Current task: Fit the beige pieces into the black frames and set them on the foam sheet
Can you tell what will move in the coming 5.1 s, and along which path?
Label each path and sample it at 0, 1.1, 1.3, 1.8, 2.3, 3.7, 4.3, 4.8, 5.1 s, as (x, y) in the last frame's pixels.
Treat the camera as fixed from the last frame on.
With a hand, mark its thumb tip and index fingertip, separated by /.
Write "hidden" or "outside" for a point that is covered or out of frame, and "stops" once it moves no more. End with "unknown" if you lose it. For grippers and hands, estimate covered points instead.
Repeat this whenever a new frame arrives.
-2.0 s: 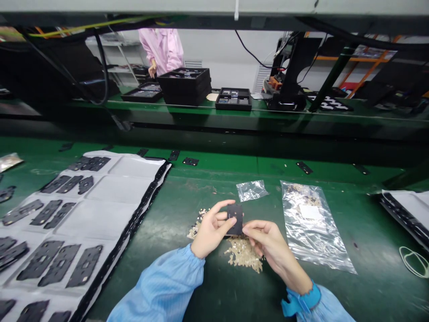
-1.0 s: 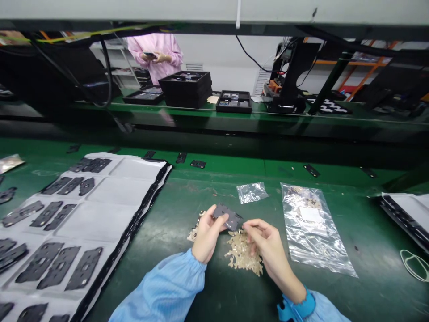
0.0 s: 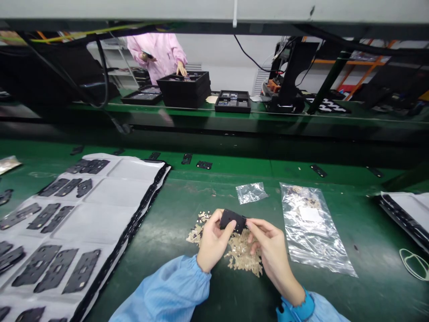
black plastic frame: (233, 221) (240, 222) (234, 230) (233, 234) (232, 230) (268, 176) (268, 166) (280, 186) (280, 186)
black plastic frame: (187, 158) (187, 158) (187, 158) (187, 158) (187, 158) (187, 158) (213, 151) (238, 238) (190, 306)
left hand: (236, 221)/(233, 222) (237, 224)/(235, 216) (235, 222)/(237, 220) (236, 224)/(232, 231) (239, 227)/(240, 227) (215, 182)/(218, 181) (221, 154)/(218, 153) (244, 237)/(239, 217) (211, 272)/(218, 247)
right hand: (249, 223)/(246, 220) (246, 227)/(243, 225) (241, 232)/(240, 231) (240, 236)/(236, 236) (246, 234)/(238, 237) (274, 181)/(269, 183) (273, 170)/(270, 172) (245, 220)/(238, 217) (223, 270)/(214, 259)

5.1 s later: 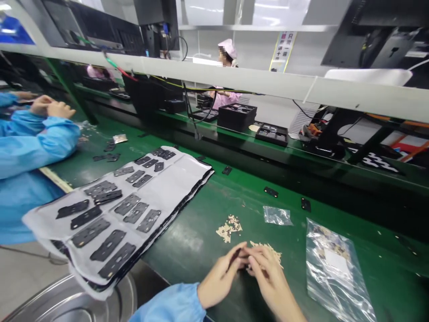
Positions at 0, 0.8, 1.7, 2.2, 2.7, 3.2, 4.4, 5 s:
black plastic frame: (240, 258) (236, 235) (231, 208) (236, 214) stops
left hand: (240, 257)/(246, 244) (224, 240)/(237, 232) (233, 218)/(228, 219) (238, 228)/(232, 228) (236, 231)/(231, 225) (238, 232)/(236, 227) (237, 222)/(232, 226) (239, 224)/(235, 228)
right hand: (253, 258)/(243, 250) (264, 239)/(258, 241) (269, 241)/(261, 242) (235, 229)/(233, 228) (235, 226)/(231, 227) (239, 223)/(238, 229) (240, 222)/(240, 225) (241, 223)/(238, 228)

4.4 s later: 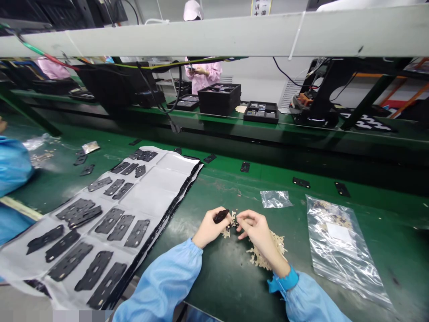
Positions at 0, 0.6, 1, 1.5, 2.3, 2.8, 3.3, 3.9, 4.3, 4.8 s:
black plastic frame: (221, 216) (222, 218) (221, 217) (223, 217) (250, 228) (254, 229) (251, 225) stops
small beige and amber piece: (235, 220) (233, 221) (233, 220) (235, 221) (265, 227) (281, 223) (276, 225) (271, 231) (269, 230) (268, 229)
left hand: (233, 217)/(229, 222) (235, 219)/(231, 224) (234, 218)/(229, 224) (235, 219)/(232, 224) (262, 228)/(262, 233) (263, 229)/(264, 236) (266, 227)/(266, 228) (267, 227)/(262, 230) (267, 226)/(262, 230) (267, 230)/(265, 233)
right hand: (235, 218)/(236, 219) (237, 218)/(235, 224) (238, 218)/(236, 223) (236, 221)/(236, 223) (266, 230)/(264, 232) (288, 221)/(283, 223) (281, 224)/(276, 225) (275, 232)/(273, 232) (276, 230)/(273, 228) (273, 230)/(270, 231)

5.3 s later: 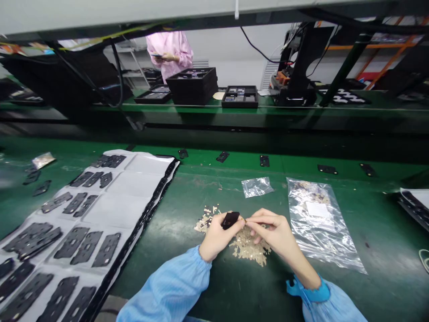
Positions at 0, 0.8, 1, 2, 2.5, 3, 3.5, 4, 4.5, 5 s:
black plastic frame: (230, 220) (229, 220) (230, 222) (230, 220) (228, 219) (229, 220) (230, 223) (222, 216) (237, 229) (230, 212)
small beige and amber piece: (245, 221) (244, 220) (245, 223) (245, 227) (245, 225) (245, 225) (244, 223) (245, 220) (267, 213) (278, 216)
left hand: (245, 220)/(243, 224) (244, 221)/(243, 225) (245, 225)/(245, 228) (246, 228)/(243, 229) (246, 229)/(244, 228) (247, 227)/(244, 229) (243, 223)/(244, 226) (233, 217)/(236, 221) (244, 229)/(239, 234) (239, 209)/(243, 210)
right hand: (247, 223)/(245, 223) (246, 223)/(244, 224) (245, 225)/(247, 222) (246, 228)/(246, 231) (248, 225)/(248, 228) (247, 226)/(245, 226) (245, 224)/(245, 226) (249, 219)/(248, 221) (271, 213)/(269, 214) (282, 216)/(277, 218)

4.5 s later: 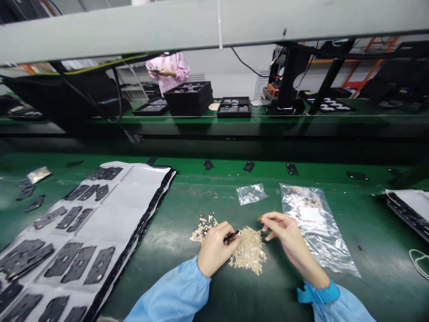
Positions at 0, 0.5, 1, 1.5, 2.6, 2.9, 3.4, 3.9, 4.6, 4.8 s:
black plastic frame: (231, 237) (224, 220) hidden hidden hidden hidden (100, 223) (126, 228) (243, 238) (241, 232)
black plastic frame: (249, 166) (249, 166) (255, 167) (262, 165) (221, 163) (122, 216) (106, 225) stops
black plastic frame: (208, 165) (208, 165) (208, 165) (208, 165) (222, 159) (133, 211) (126, 227) stops
small beige and amber piece: (260, 219) (269, 221) (270, 221) (269, 220) hidden hidden hidden (256, 226) (255, 226) (253, 222)
left hand: (238, 236)/(234, 242) (233, 216)/(237, 217) (257, 163)/(252, 161) (263, 166)/(258, 164) (220, 162)/(218, 161) (130, 211)/(130, 209) (114, 219)/(112, 217) (138, 219)/(142, 216) (252, 233)/(261, 226) (251, 228)/(260, 220)
right hand: (264, 219)/(262, 220) (273, 221)/(269, 223) stops

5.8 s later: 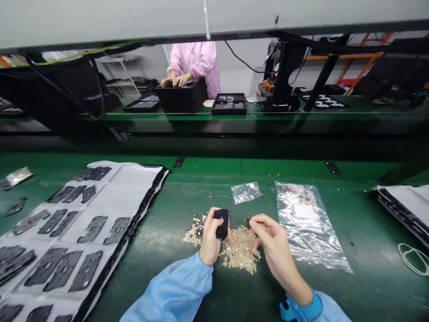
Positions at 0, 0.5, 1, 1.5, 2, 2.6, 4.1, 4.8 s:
black plastic frame: (221, 223) (228, 216) (227, 216) (224, 214) (228, 215) (229, 216) stops
small beige and amber piece: (248, 221) (240, 217) (239, 219) (236, 223) (236, 224) (236, 224) (240, 227) (240, 227)
left hand: (224, 216)/(226, 214) (231, 216)/(230, 210) (230, 216)/(229, 211) (227, 213)/(223, 213) (229, 219)/(228, 214) (230, 220)/(229, 214) stops
right hand: (252, 222)/(250, 222) (253, 222)/(244, 218) (253, 221)/(243, 222) (250, 222)/(239, 223) (248, 223)/(238, 223) (244, 224)/(234, 227) (239, 226)/(242, 230) (238, 227)/(241, 230)

